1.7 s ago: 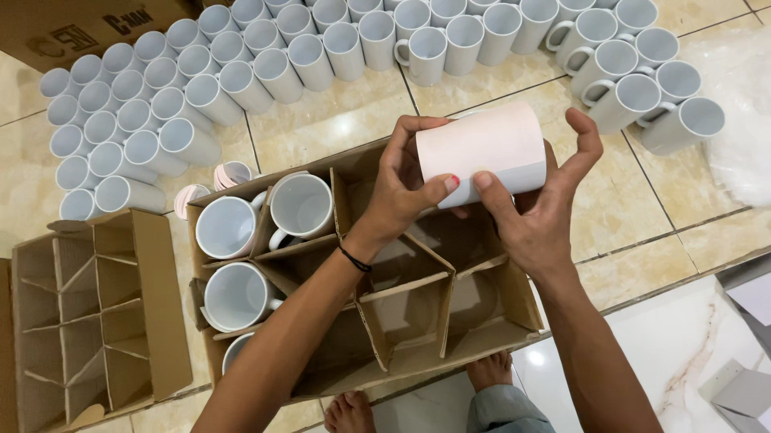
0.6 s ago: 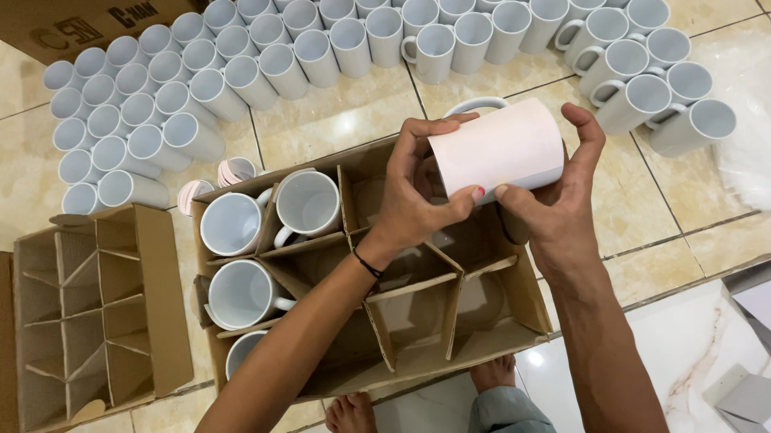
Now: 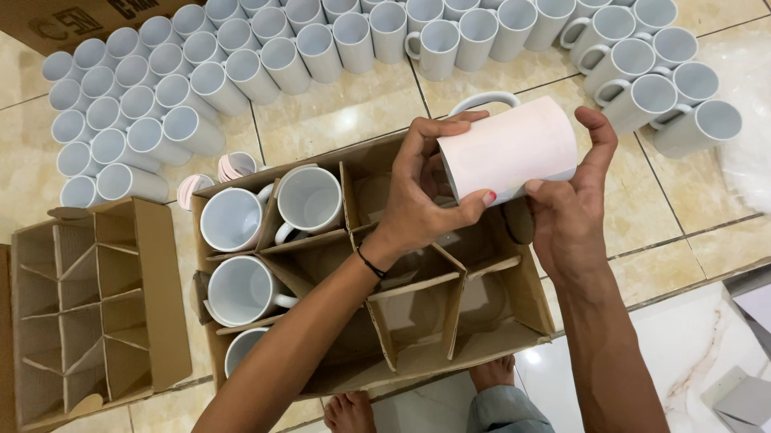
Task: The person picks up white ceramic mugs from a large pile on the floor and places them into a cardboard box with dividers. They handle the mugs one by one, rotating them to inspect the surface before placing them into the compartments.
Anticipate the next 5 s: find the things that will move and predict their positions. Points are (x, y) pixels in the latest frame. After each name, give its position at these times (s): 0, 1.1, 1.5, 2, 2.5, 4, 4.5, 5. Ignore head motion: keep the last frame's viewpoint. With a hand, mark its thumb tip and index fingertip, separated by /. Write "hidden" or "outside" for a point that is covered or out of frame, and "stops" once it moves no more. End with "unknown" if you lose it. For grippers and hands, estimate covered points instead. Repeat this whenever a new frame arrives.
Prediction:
white ceramic mug: (508, 152) (510, 151) (507, 151) (527, 174) (518, 168) (485, 167) (481, 169) (460, 251)
pale pink transfer paper: (508, 148) (510, 149) (507, 147) (528, 183) (516, 186) (484, 181) (481, 183) (446, 264)
left hand: (490, 198)/(463, 132) (496, 200)/(465, 133) (488, 197)/(463, 134) (504, 224)/(497, 158) (473, 167)/(479, 123) (448, 154)/(459, 122) (445, 156)/(458, 123) (459, 212)/(482, 200)
right hand: (534, 182)/(584, 113) (522, 190)/(578, 122) (535, 183)/(580, 136) (583, 147)/(543, 151) (583, 170)/(563, 122) (527, 229)/(537, 223) (550, 229)/(566, 216) (513, 225)/(531, 205)

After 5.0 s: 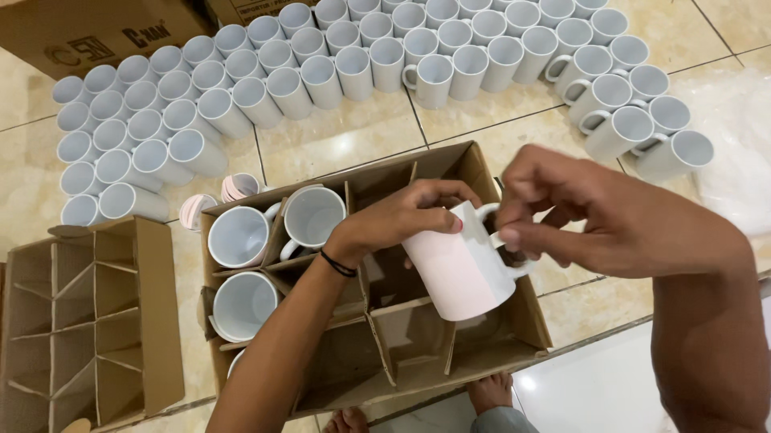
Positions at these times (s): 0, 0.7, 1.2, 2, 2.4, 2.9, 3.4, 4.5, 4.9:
small piece of yellowish tape: (496, 239) hidden hidden hidden (473, 250) (470, 253) (475, 262) (473, 261) (466, 253)
left hand: (460, 225)/(480, 214) (464, 224)/(486, 222) (460, 227)/(481, 230) (455, 229)/(483, 215) (457, 225)/(482, 212) (454, 226)/(478, 219) stops
right hand: (511, 235)/(527, 217) (467, 258)/(484, 240) (464, 261)/(477, 243) (469, 266)/(484, 199) (476, 251)/(474, 211) (471, 230)/(470, 212) (480, 262)/(477, 212) (481, 264)/(478, 215) (467, 228)/(480, 205)

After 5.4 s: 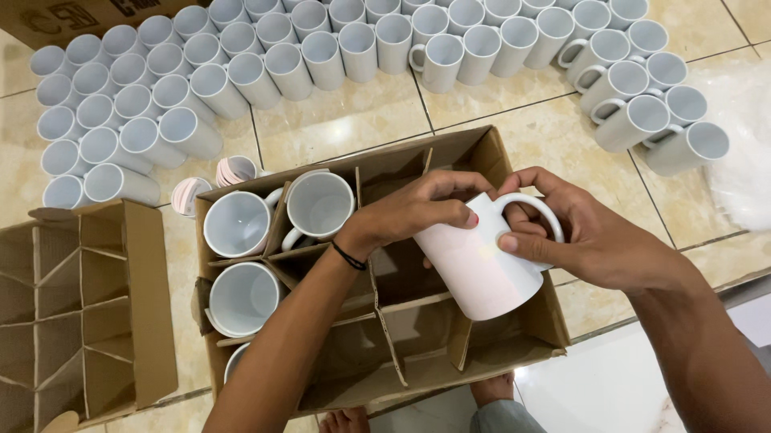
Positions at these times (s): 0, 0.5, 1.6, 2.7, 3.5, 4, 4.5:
white ceramic mug: (479, 257) (491, 232) (500, 178) (24, 186) (32, 215) (19, 217) (65, 185)
pale pink transfer paper: (466, 267) (475, 246) hidden hidden hidden hidden hidden
small piece of yellowish tape: (487, 249) (493, 219) hidden hidden hidden hidden hidden
left hand: (474, 219)/(497, 209) (464, 194)/(499, 173) (457, 166)/(471, 129) outside outside outside (5, 179)/(27, 158)
right hand: (504, 241)/(497, 209) (577, 237)/(544, 183) (519, 255)/(589, 108) (172, 167)/(159, 157) (134, 170)/(126, 167) (142, 142)/(137, 144) (162, 6)/(167, 6)

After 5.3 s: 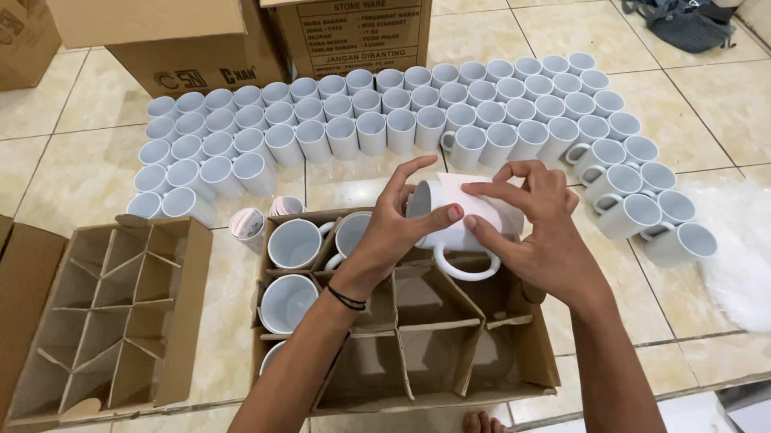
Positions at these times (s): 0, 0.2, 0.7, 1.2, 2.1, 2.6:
white ceramic mug: (464, 216) (465, 221) (455, 228) (466, 232) (470, 238) (464, 229)
pale pink transfer paper: (479, 201) (479, 207) (460, 202) (471, 211) (474, 222) (466, 213)
left hand: (460, 211)/(440, 160) (451, 204)/(438, 168) (440, 194)/(439, 193) (445, 213)/(445, 192) (446, 234)/(454, 194) (442, 221)/(447, 198)
right hand: (467, 224)/(462, 197) (462, 221)/(463, 189) (493, 208)/(480, 191) (505, 222)/(491, 197) (506, 244)/(500, 203) (584, 231)/(581, 223)

